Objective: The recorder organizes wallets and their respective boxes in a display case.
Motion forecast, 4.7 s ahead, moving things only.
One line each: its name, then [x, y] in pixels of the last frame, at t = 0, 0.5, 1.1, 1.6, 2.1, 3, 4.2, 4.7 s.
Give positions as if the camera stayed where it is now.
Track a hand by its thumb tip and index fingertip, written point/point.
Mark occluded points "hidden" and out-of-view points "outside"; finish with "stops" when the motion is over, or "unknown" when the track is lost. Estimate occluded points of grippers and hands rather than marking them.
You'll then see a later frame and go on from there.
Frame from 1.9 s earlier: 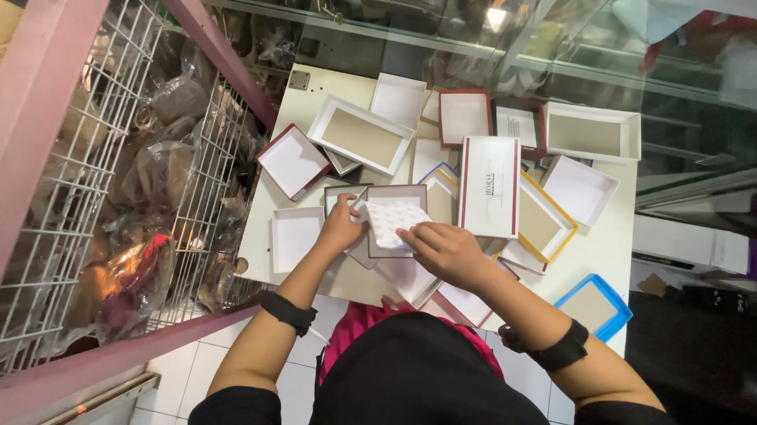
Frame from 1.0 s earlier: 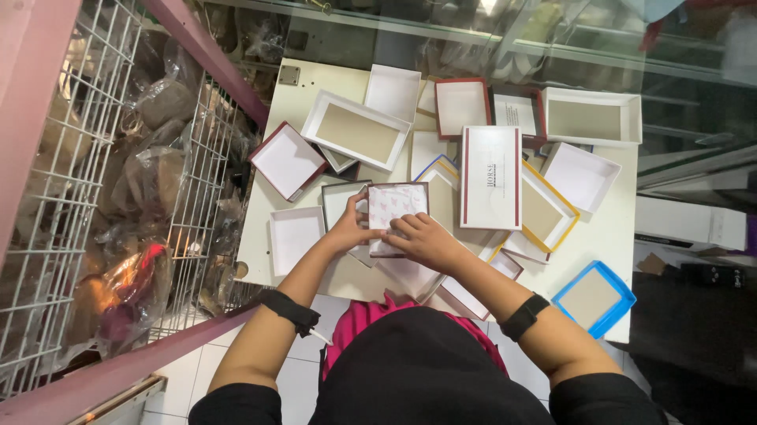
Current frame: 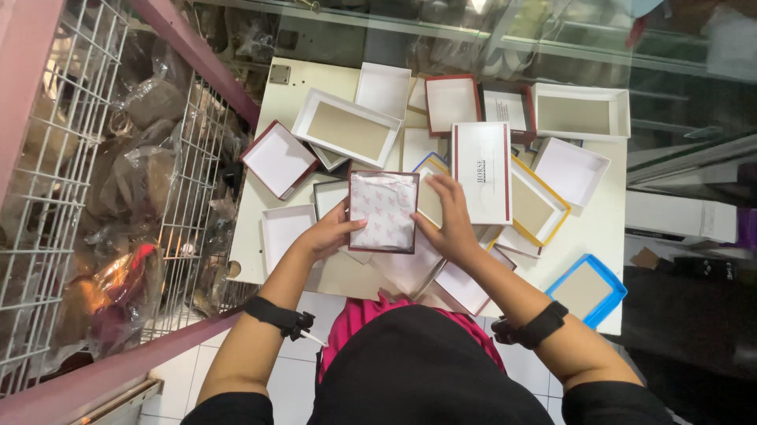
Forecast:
wallet in white patterned wrapping: [383, 211] [355, 204] [274, 189] [233, 198] [210, 194] [242, 226] [393, 220] hidden
white and maroon HORSE lid: [383, 213] [355, 204] [276, 190] [233, 199] [210, 195] [242, 227] [398, 211] [432, 189]
white and maroon HORSE lid: [279, 159] [279, 159] [279, 159] [279, 159] [279, 159] [261, 165] [442, 179] [458, 164]
long white HORSE box: [481, 172] [481, 172] [481, 172] [482, 174] [472, 178] [496, 155] stops
long yellow-edged box tray: [445, 203] [445, 203] [451, 201] [449, 211] [441, 214] [473, 203] stops
left hand: [366, 222]/[364, 197] [351, 228]/[342, 193] [278, 210]/[265, 192] [239, 213]/[220, 196] [180, 207]/[198, 189] [217, 238]/[215, 221] [370, 149]/[406, 151] [407, 123]/[439, 125]
right hand: [412, 219]/[426, 181] [421, 202]/[422, 194] [433, 233]/[433, 222] [451, 248]/[448, 235] [438, 250]/[433, 236] [298, 181]/[295, 178] [465, 134]/[453, 127] [467, 120]/[449, 103]

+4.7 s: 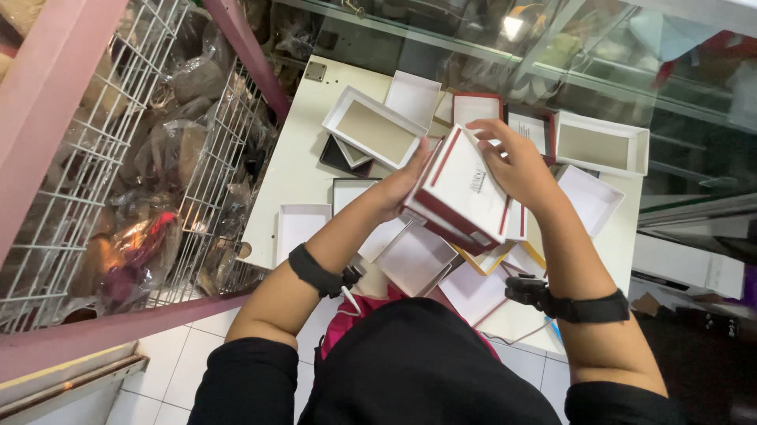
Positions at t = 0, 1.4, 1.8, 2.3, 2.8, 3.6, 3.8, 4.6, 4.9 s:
wallet in white patterned wrapping: hidden hidden [489, 161] [349, 193] [322, 181] [342, 180] [382, 192] [362, 228] [355, 221]
white and maroon HORSE lid: [438, 207] [580, 87] [498, 155] [349, 194] [322, 183] [341, 182] [380, 194] [360, 230] [353, 223]
white and maroon HORSE lid: [466, 187] [645, 45] [538, 119] [477, 192] [433, 219] [432, 196] stops
black and red box base: [530, 132] [530, 132] [530, 132] [530, 132] [530, 132] [530, 132] [546, 128] [603, 116] [562, 158]
left hand: [427, 140]/[455, 149] [524, 46]/[509, 24] [476, 137]/[474, 91] [324, 193]/[337, 164] [302, 183]/[301, 154] [328, 178]/[328, 148] [363, 175]/[368, 157] [342, 206]/[353, 200] [334, 203]/[344, 197]
right hand: [481, 148]/[468, 130] [630, 97]/[613, 40] [526, 195]/[525, 91] [449, 232]/[461, 171] [405, 257]/[408, 205] [552, 177]/[563, 160] [553, 171]/[563, 153] [589, 165]/[593, 161] [552, 216]/[558, 206]

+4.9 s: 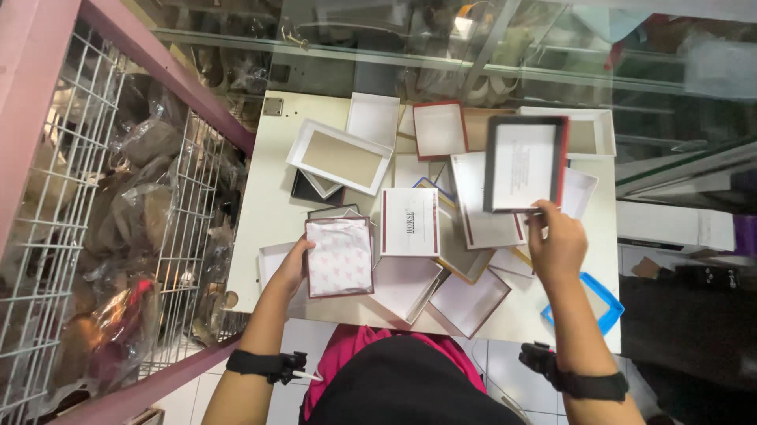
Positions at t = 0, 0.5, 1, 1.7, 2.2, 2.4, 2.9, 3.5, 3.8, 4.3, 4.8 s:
wallet in white patterned wrapping: [338, 256] [351, 256] [346, 271] [348, 275] [347, 264] [399, 228] [465, 205] [473, 207] [469, 215] [472, 217] [467, 226]
white and maroon HORSE lid: [338, 257] [350, 257] [343, 273] [346, 274] [339, 266] [334, 266] [348, 249] stops
black and red box base: [525, 164] [439, 236] [405, 246] [405, 246] [405, 246] [405, 246] [442, 222] [461, 217] [463, 217] [469, 220] [474, 226]
left hand: [312, 243]/[324, 233] [326, 242]/[335, 239] [325, 254]/[334, 243] [332, 255]/[341, 246] [321, 244]/[321, 238] [319, 241]/[313, 234] [440, 259]/[418, 212] [445, 254]/[437, 207] [445, 253]/[442, 203] [457, 203]/[443, 184] [453, 197]/[444, 188]
right hand: [533, 218]/[536, 208] [456, 272]/[466, 250] [366, 265]/[362, 243] [345, 273]/[347, 242] [353, 262]/[364, 237] [404, 229]/[407, 208] [463, 205]/[470, 180] [468, 201]/[470, 175] [463, 211]/[460, 184] [467, 202]/[464, 173] [499, 195]/[501, 193]

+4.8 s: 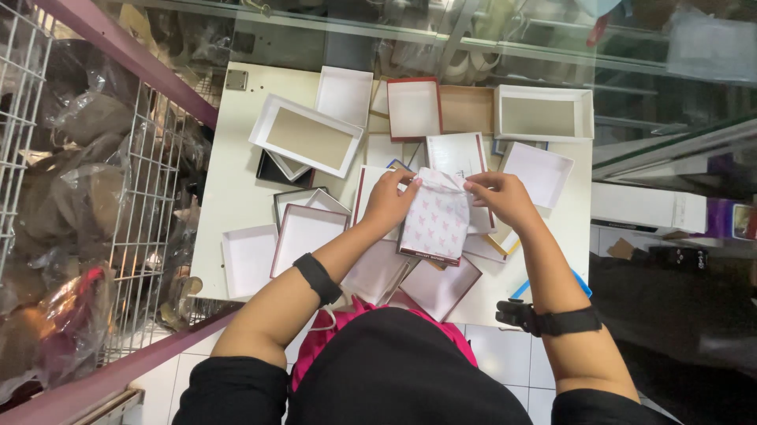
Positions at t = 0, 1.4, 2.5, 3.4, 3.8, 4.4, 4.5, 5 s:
wallet in white patterned wrapping: [435, 217] [436, 237] [431, 239] [390, 210] [261, 218] [256, 203] [279, 204] hidden
white and maroon HORSE lid: [309, 242] [309, 242] [309, 242] [309, 242] [313, 252] [311, 270] [324, 270] [346, 243]
black and red box base: [432, 228] [440, 239] [432, 238] [351, 221] [211, 236] [183, 230] [202, 238] [263, 288]
left hand: [421, 187]/[412, 177] [431, 209]/[425, 199] [428, 209]/[425, 190] [376, 192]/[369, 165] [235, 208]/[241, 195] [203, 190]/[200, 170] [231, 188]/[232, 166] [323, 224]/[313, 187]
right hand: [468, 186]/[471, 184] [453, 210]/[456, 203] [449, 210]/[447, 199] [425, 190]/[430, 167] [351, 287]/[326, 272] [356, 259]/[348, 223] [369, 224]/[356, 197] [373, 197]/[366, 183]

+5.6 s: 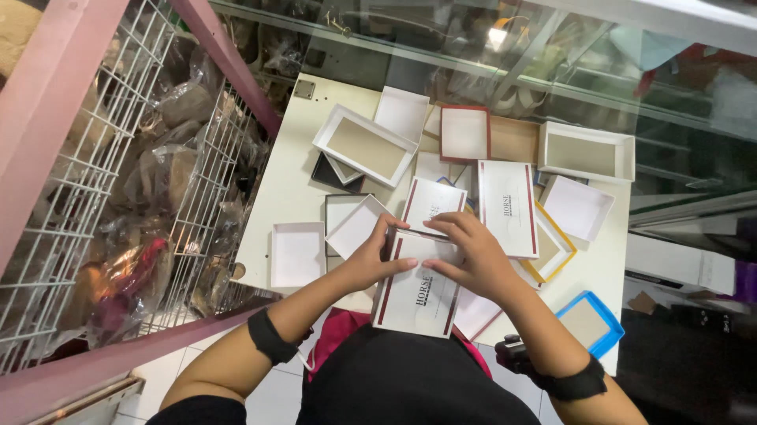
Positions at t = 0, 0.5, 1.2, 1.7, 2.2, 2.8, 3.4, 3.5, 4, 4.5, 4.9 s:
wallet in white patterned wrapping: hidden hidden hidden [390, 238] [374, 235] [378, 235] [406, 286] [400, 298] [389, 280] [380, 265] [373, 254]
white and maroon HORSE lid: [419, 283] [419, 282] [418, 280] [449, 261] [502, 230] [489, 215] stops
black and red box base: [414, 277] [413, 279] [414, 277] [389, 239] [374, 236] [378, 236] [415, 286] [416, 292] [423, 291] [426, 295] [373, 256]
red box lid: [465, 133] [465, 133] [465, 133] [465, 133] [465, 133] [460, 120] [459, 253] [448, 267] [435, 287] [435, 286] [514, 203]
left hand: [409, 259]/[402, 223] [387, 239]/[399, 227] [401, 244]/[398, 234] [362, 214]/[360, 208] [342, 211]/[340, 201] [352, 216]/[344, 203] [410, 233]/[412, 217] [407, 232]/[419, 224] [425, 256]/[422, 228] [407, 240]/[417, 232] [341, 224]/[347, 215]
right hand: [427, 262]/[429, 225] [403, 278]/[422, 235] [403, 278]/[418, 235] [464, 265]/[460, 233] [494, 204]/[495, 185] [468, 153]/[468, 144] [489, 204]/[468, 194] [467, 220]/[450, 212] [436, 246]/[426, 234] [429, 284]/[429, 228] [544, 205]/[543, 184]

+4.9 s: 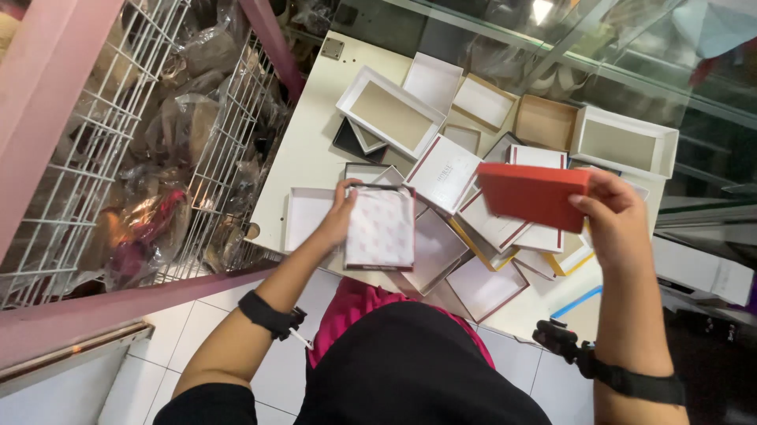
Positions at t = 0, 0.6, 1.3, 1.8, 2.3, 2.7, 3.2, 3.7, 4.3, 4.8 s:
wallet in white patterned wrapping: [380, 227] [283, 182] [306, 179] [338, 195] [392, 246] hidden hidden hidden hidden hidden
black and red box base: [380, 229] [283, 183] [305, 180] [337, 196] [395, 247] [413, 266] [425, 276] [428, 275] [434, 279] [440, 275]
red box lid: [533, 195] [541, 170] [520, 141] stops
white and maroon HORSE lid: [486, 286] [486, 286] [455, 293] [466, 308] [421, 280] [435, 278] [439, 285] [440, 281] [441, 282] [446, 276]
left hand: [352, 191]/[358, 183] [238, 154]/[243, 141] [275, 140]/[281, 128] [317, 157]/[328, 153] [409, 215]/[416, 205] [422, 226]/[426, 211] [432, 242]/[438, 228] [420, 222]/[432, 224] [433, 264]/[438, 227] [427, 265]/[426, 246]
right hand: [569, 201]/[571, 179] [524, 212]/[527, 194] [429, 315]/[435, 310] [486, 318]/[489, 292] [442, 261]/[441, 224] [443, 242]/[440, 217] [442, 254]/[444, 226] [408, 284]/[448, 223] [412, 284]/[447, 227] [418, 278]/[448, 218]

